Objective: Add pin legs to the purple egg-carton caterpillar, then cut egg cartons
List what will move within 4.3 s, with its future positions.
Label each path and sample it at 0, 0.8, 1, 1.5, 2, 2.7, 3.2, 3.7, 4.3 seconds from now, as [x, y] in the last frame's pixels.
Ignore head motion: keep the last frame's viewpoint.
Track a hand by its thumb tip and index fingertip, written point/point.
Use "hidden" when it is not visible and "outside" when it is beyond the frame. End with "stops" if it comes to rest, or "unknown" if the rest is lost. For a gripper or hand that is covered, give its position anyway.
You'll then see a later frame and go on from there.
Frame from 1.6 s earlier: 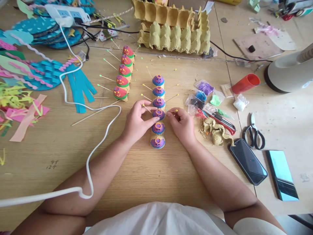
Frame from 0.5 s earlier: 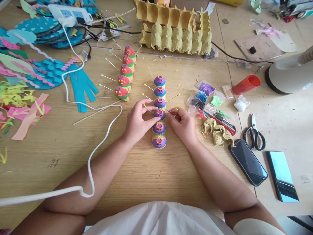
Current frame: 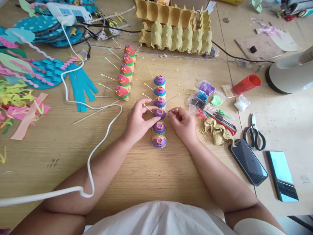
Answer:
left hand: [160, 118]/[152, 101] [160, 118]/[152, 102] [159, 118]/[153, 102] [160, 118]/[153, 102] [160, 117]/[151, 102] [137, 107]/[138, 102] [138, 111]/[140, 103] [142, 112]/[141, 104] [159, 120]/[157, 115]
right hand: [169, 113]/[168, 115] [170, 114]/[169, 116] [170, 114]/[169, 116] [168, 115]/[169, 111] [173, 117]/[172, 109] [189, 111]/[191, 104] [186, 111]/[195, 103] [187, 107]/[191, 106] [177, 120]/[178, 118]

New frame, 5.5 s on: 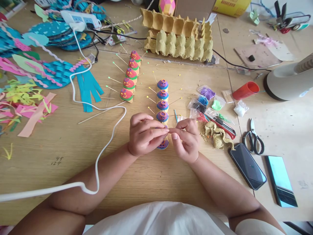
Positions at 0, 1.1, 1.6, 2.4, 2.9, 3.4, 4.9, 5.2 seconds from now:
left hand: [166, 131]/[164, 131] [155, 118]/[157, 115] [140, 105]/[142, 108] [145, 106]/[146, 110] [146, 107]/[146, 111] [146, 106]/[146, 110] [145, 106]/[146, 110] [138, 104]/[141, 109]
right hand: [174, 133]/[166, 132] [173, 116]/[172, 115] [174, 116]/[172, 116] [173, 116]/[172, 115] [173, 116]/[175, 114] [177, 114]/[177, 115] [178, 129]/[182, 116] [157, 152]/[157, 145]

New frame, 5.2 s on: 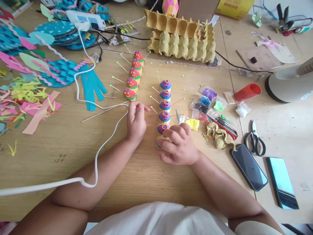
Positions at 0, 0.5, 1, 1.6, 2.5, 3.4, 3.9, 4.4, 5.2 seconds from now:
purple egg-carton caterpillar: [165, 114] [165, 112] [166, 103] [166, 96] stops
left hand: [141, 104]/[143, 108] [139, 103]/[140, 107] [140, 103]/[142, 108] [154, 110]/[155, 113] [153, 112]/[157, 119] [155, 112]/[157, 118] [155, 112]/[158, 118] [156, 113]/[158, 116] [168, 124]/[168, 124]
right hand: [159, 151]/[159, 144] [163, 146]/[158, 140] [164, 133]/[160, 128] [165, 124]/[164, 119] [211, 110]/[208, 109] unknown

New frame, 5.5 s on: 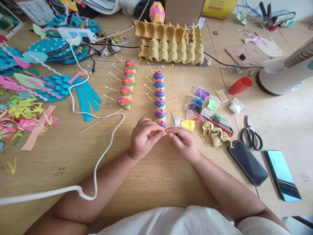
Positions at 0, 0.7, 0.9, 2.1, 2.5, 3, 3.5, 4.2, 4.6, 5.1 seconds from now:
yellow-tipped toothpick pin: [166, 132] [166, 134] [166, 134] [166, 133] [166, 132] [165, 131] [166, 130] [163, 129] [154, 124] [147, 119]
left hand: [166, 131]/[164, 131] [166, 133]/[162, 133] [167, 134]/[163, 132] [165, 134]/[165, 129] [163, 130]/[164, 132] [162, 129]/[165, 129] [164, 132]/[166, 127] [160, 127]/[160, 129] [159, 125]/[158, 127] [154, 119]/[152, 120]

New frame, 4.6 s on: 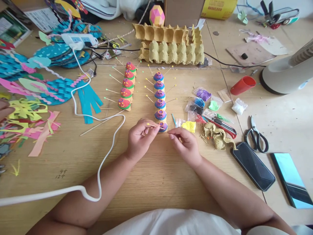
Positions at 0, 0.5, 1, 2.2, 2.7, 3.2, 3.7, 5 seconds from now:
yellow-tipped toothpick pin: [154, 125] [147, 121] [152, 124] [158, 134] [159, 136] [158, 137] [158, 138] [145, 115]
red utility knife: [219, 125] [219, 125] [218, 123] [183, 144] [195, 139] [187, 149] [183, 148] [233, 129]
left hand: [158, 126]/[158, 129] [153, 121]/[152, 122] [155, 125]/[155, 124] [161, 133]/[162, 134] [163, 136]/[162, 138] [162, 137]/[161, 138] [162, 137]/[161, 138] [148, 115]/[146, 116]
right hand: [170, 135]/[167, 135] [171, 136]/[166, 134] [221, 125]/[220, 122] [185, 151]/[184, 141] [198, 147]/[197, 138] [190, 157]/[187, 146] [186, 156]/[184, 146] [177, 124]/[175, 116]

